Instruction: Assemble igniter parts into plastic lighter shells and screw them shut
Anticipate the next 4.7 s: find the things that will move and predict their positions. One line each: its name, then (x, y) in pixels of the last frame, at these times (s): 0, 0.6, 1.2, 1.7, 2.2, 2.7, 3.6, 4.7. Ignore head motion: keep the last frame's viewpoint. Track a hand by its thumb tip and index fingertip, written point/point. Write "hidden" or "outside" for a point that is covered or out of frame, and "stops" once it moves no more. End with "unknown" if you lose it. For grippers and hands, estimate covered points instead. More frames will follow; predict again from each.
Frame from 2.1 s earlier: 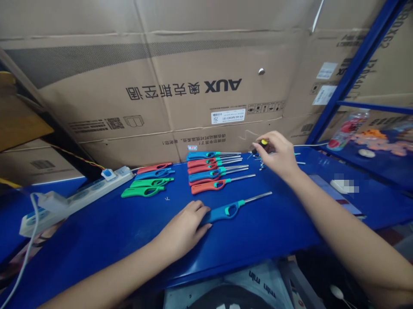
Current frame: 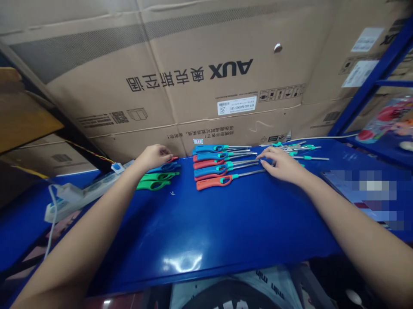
green lighter shell half: (152, 185) (152, 185) (155, 184) (206, 225) (217, 202) (212, 199) (233, 226) (221, 215)
green lighter shell half: (152, 186) (152, 186) (156, 186) (208, 226) (218, 206) (214, 204) (220, 202) (221, 199)
left hand: (173, 156)/(170, 157) (163, 165)/(162, 161) (154, 192)/(153, 191) (205, 230)/(205, 236) (217, 218)/(218, 196) (209, 209)/(212, 201) (210, 211)/(209, 196) (215, 227)/(219, 215)
right hand: (261, 162)/(256, 162) (256, 165)/(250, 167) (255, 166)/(251, 169) (238, 192)/(231, 192) (237, 216)/(239, 212) (241, 210)/(240, 210) (253, 215)/(258, 216) (310, 164)/(305, 157)

